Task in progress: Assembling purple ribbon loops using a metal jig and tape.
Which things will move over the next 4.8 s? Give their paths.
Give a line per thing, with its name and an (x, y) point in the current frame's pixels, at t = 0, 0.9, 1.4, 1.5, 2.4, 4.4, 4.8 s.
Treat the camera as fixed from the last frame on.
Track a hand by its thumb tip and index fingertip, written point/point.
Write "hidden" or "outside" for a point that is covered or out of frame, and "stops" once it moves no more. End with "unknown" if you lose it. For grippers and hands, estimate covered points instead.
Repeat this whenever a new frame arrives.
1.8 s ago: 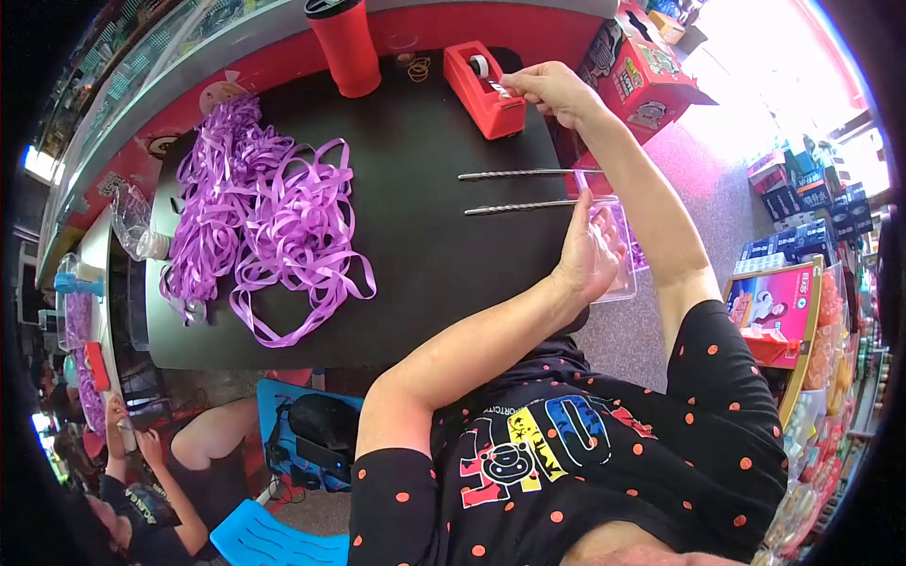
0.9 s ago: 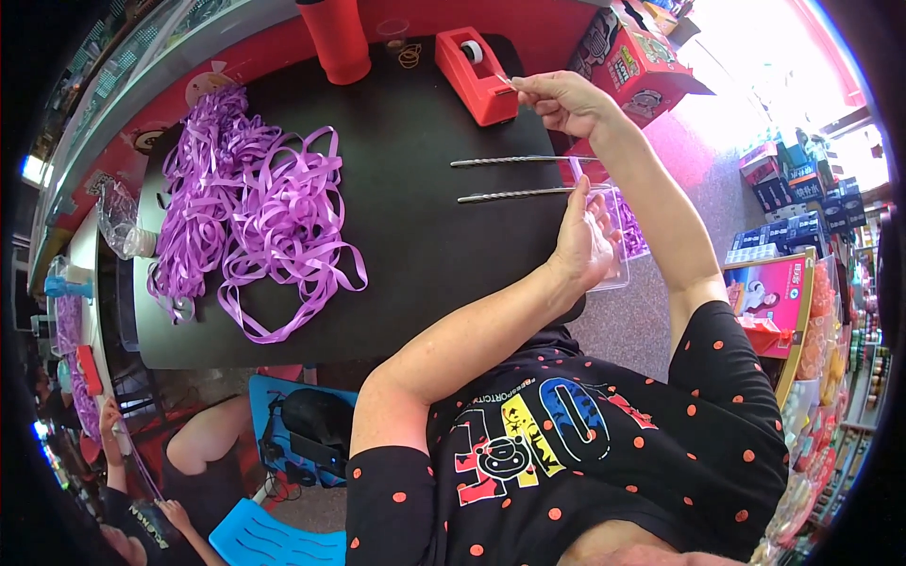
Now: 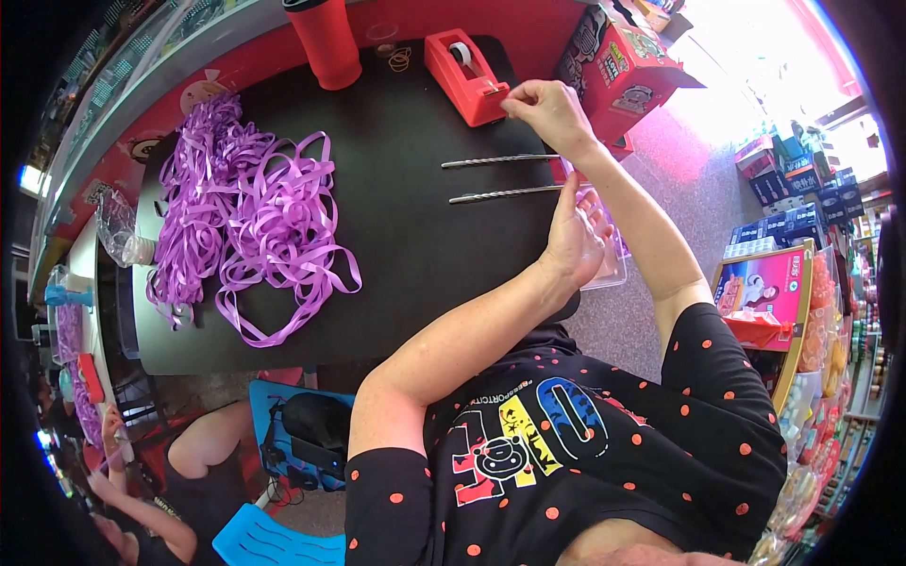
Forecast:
small piece of clear tape: (501, 102) (594, 205) (605, 207) (608, 190) (565, 174) stops
left hand: (571, 171)/(595, 181) (598, 201)/(582, 185) (600, 204)/(582, 183) (598, 204)/(572, 184) (603, 204)/(580, 182) (591, 212)/(581, 188) (595, 216)/(581, 184)
right hand: (506, 103)/(511, 105) (603, 207)/(598, 201) (615, 207)/(614, 208) (614, 194)/(612, 194) (567, 171)/(577, 168) (564, 173)/(564, 175) (566, 172)/(563, 178)

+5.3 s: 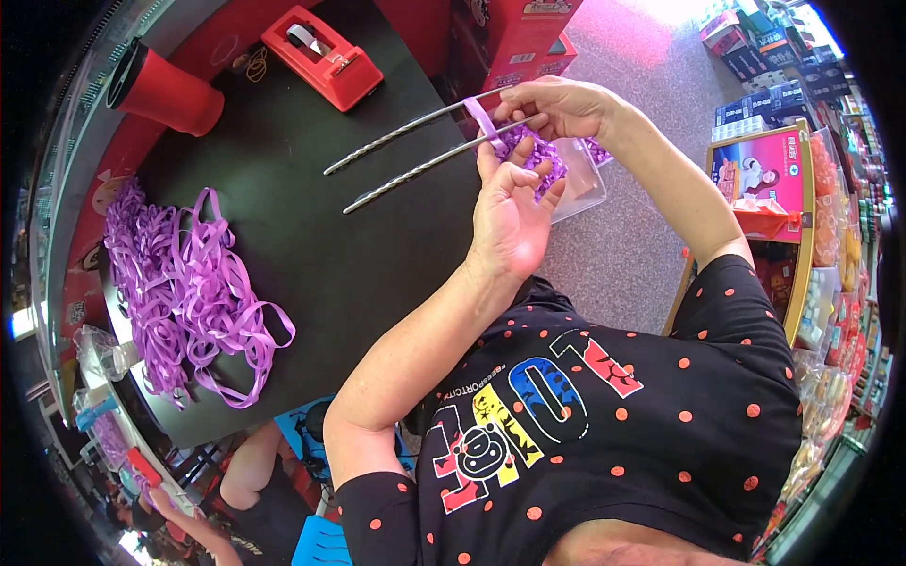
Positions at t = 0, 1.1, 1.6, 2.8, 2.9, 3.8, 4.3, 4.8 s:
purple ribbon loop: hidden hidden hidden hidden hidden (359, 297) (359, 297) (329, 296)
left hand: (533, 175)/(506, 125) (522, 168)/(507, 131) (524, 163)/(501, 128) (308, 325)/(302, 305) (284, 327)/(274, 311) (388, 329)/(384, 322) (288, 339)/(261, 332) (261, 327)/(250, 325)
right hand: (507, 99)/(500, 113) (502, 128)/(503, 128) (500, 115)/(478, 116) (563, 85)/(562, 87) (567, 89)/(567, 88) (461, 234)/(440, 217) (377, 269)/(346, 235) (284, 277)/(277, 260)

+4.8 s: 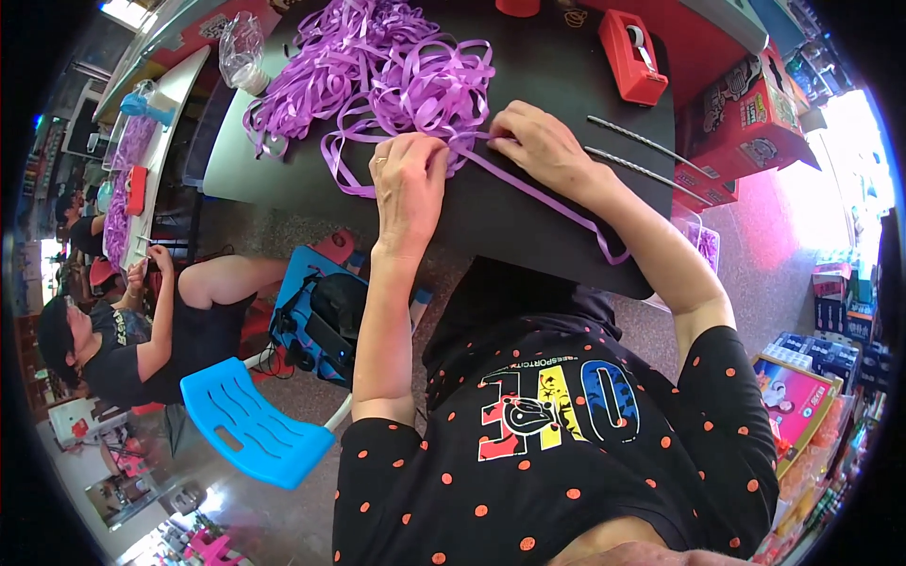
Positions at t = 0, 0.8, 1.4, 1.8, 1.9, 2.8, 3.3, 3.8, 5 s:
purple ribbon loop: (527, 184) (647, 143) (611, 157) (623, 106) (606, 58) (598, 146) (616, 167) (644, 192) (719, 189)
tangled bunch of purple ribbons: (425, 99) (434, 104) (448, 121) (434, 105) (438, 96) (450, 109) stops
left hand: (444, 154)/(438, 144) (447, 146)/(443, 139) (410, 94)/(401, 76) outside outside (446, 44)/(450, 42) (536, 159)/(532, 142) (403, 43)/(410, 37) (728, 166)/(723, 175)
right hand: (497, 144)/(501, 130) (748, 168)/(741, 159) (672, 188)/(650, 191) (695, 159)/(670, 156) (698, 148)/(672, 144) (709, 192)/(685, 187) (720, 208)/(695, 198) (809, 272)/(798, 257) (743, 194)/(728, 185)

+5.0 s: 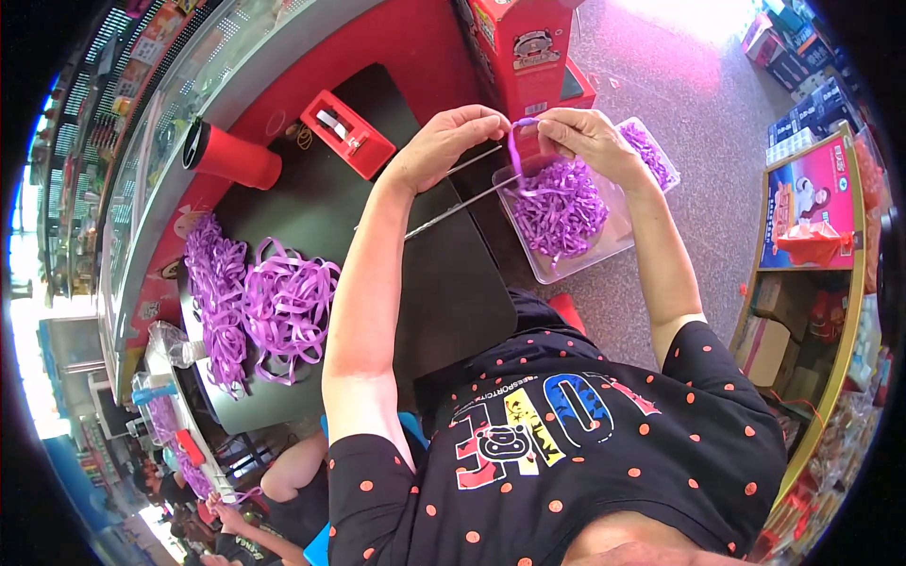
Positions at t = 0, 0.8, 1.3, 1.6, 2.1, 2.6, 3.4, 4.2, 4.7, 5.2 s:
purple ribbon loop: (515, 149) (495, 167) (480, 179) (477, 176) (482, 182) (492, 189) (490, 202) (519, 244) (526, 254) (524, 209)
left hand: (499, 120)/(511, 128) (480, 153)/(475, 155) (457, 157)/(453, 149) (465, 166)/(463, 161) (469, 164)/(463, 158) (465, 164)/(461, 159) (466, 166)/(460, 159) (464, 157)/(461, 155) (467, 150)/(467, 146) (466, 149)/(468, 148)
right hand: (541, 125)/(525, 131) (511, 161)/(498, 169) (481, 180)/(474, 181) (482, 180)/(476, 178) (481, 168)/(475, 156) (510, 189)/(508, 182) (510, 235)/(511, 230) (566, 342)/(566, 335) (579, 355)/(572, 334) (622, 291)/(592, 253)

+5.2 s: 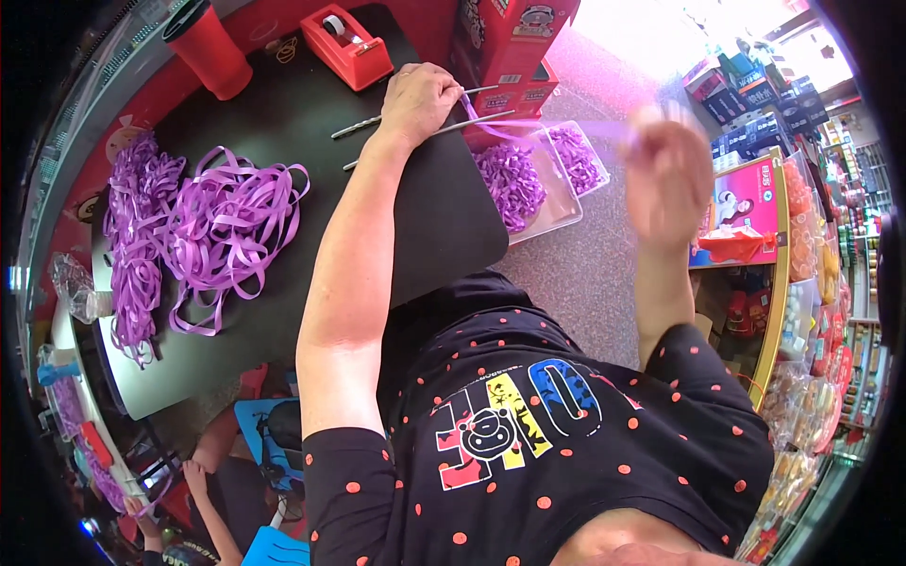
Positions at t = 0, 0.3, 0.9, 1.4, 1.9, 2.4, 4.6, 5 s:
purple ribbon loop: (531, 129) (460, 60) (465, 111) (478, 149) (494, 150) (463, 84) (471, 116) (474, 113)
left hand: (455, 90)/(453, 93) (457, 95)/(452, 95) (452, 106)/(456, 93) (449, 107)/(459, 95) (451, 107)/(459, 94) (430, 85)/(433, 65) (452, 125)/(473, 132) (464, 125)/(487, 134)
right hand: (665, 156)/(646, 119) outside (438, 47)/(426, 44) (506, 201)/(496, 187) (567, 205)/(552, 172) (500, 23)/(474, 14) (509, 67)/(490, 62) (365, 27)/(369, 39)

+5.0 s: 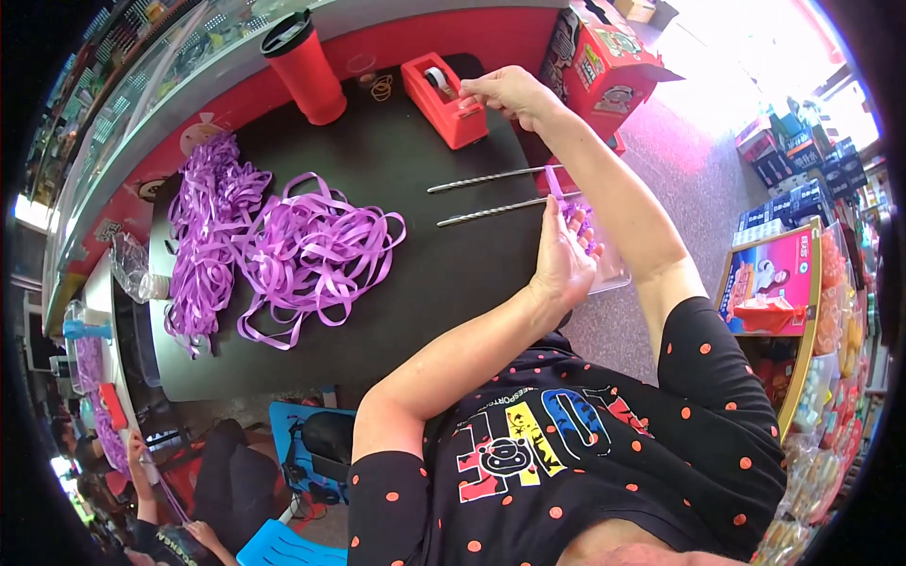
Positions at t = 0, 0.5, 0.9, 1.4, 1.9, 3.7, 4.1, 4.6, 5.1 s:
small piece of clear tape: (454, 92) (454, 80) (473, 103) (474, 112) (501, 127) (547, 182) stops
left hand: (546, 197)/(560, 201) (550, 193)/(564, 197) (549, 194)/(563, 198) (550, 194)/(569, 193) (555, 197)/(567, 198) (589, 217)/(557, 194) stops
right hand: (462, 81)/(464, 92) (455, 77)/(464, 86) (479, 99)/(484, 107) (475, 115)/(483, 121) (509, 125)/(514, 135) (559, 177)/(558, 183) (549, 177)/(555, 181) stops

